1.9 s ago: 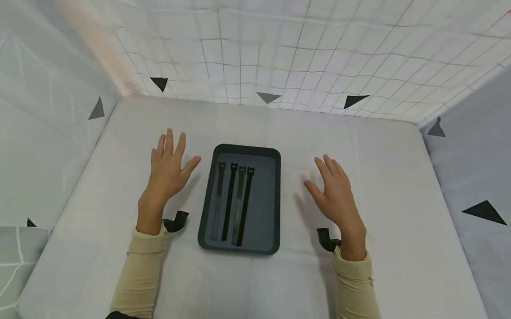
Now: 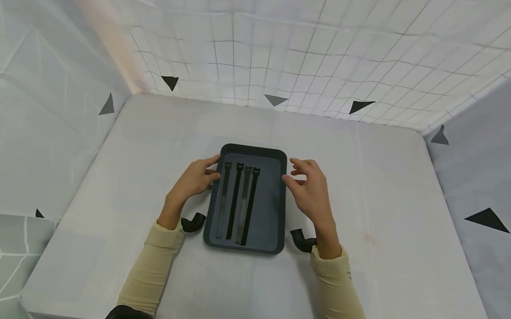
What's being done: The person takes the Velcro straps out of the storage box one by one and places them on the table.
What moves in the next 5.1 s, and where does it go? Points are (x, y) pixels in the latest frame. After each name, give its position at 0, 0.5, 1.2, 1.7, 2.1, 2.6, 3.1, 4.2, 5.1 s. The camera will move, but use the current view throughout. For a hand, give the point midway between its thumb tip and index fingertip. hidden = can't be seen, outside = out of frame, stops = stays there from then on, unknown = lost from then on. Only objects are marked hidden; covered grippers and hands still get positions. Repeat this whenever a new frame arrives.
right hand: (292, 168) (284, 165) (276, 165) (269, 164) (263, 167) (262, 168) (260, 170) (260, 167) (263, 167)

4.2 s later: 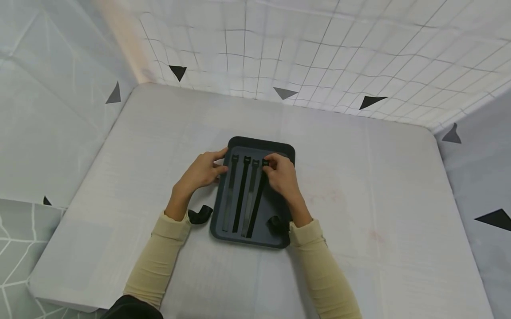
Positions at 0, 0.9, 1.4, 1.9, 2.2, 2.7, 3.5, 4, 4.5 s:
black Velcro strap: (257, 198) (260, 199) (263, 199) (267, 199) (270, 200) (279, 201) (292, 206) (300, 205) (304, 204)
right hand: (269, 162) (272, 161) (276, 161) (279, 160) (283, 159) (293, 161) (304, 164) (308, 166) (311, 167)

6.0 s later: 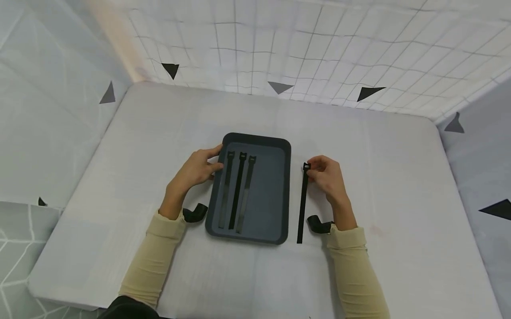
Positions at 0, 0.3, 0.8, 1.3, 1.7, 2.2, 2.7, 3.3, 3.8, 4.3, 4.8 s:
right hand: (313, 168) (314, 168) (315, 167) (319, 163) (317, 157) (311, 157) (305, 158) (293, 157) (287, 155) (279, 150) (272, 149)

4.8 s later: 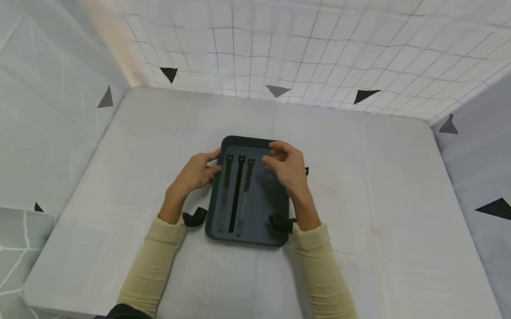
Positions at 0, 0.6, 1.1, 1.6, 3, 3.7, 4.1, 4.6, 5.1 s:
right hand: (271, 151) (266, 153) (258, 156) (257, 158) (255, 164) (256, 160) (256, 161) (257, 160) (259, 159)

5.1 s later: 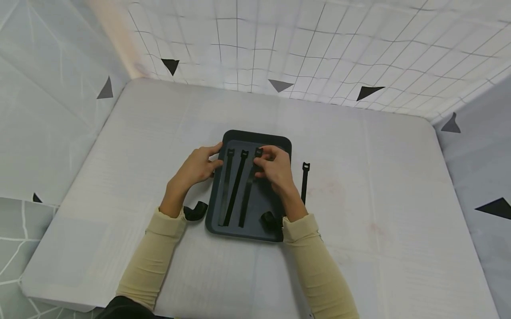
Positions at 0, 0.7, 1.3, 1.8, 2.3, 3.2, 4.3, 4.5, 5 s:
dark gray Velcro strap: (248, 188) (250, 189) (256, 188) (265, 189) (273, 192) (286, 194) (300, 196) (303, 196) (311, 199)
right hand: (261, 154) (262, 153) (267, 151) (275, 150) (282, 151) (294, 153) (307, 158) (310, 158) (318, 163)

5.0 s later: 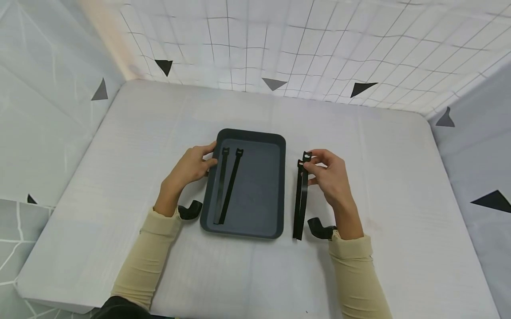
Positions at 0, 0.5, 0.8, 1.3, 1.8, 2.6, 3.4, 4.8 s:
right hand: (311, 159) (317, 161) (319, 163) (320, 167) (321, 168) (323, 167) (322, 160) (298, 156)

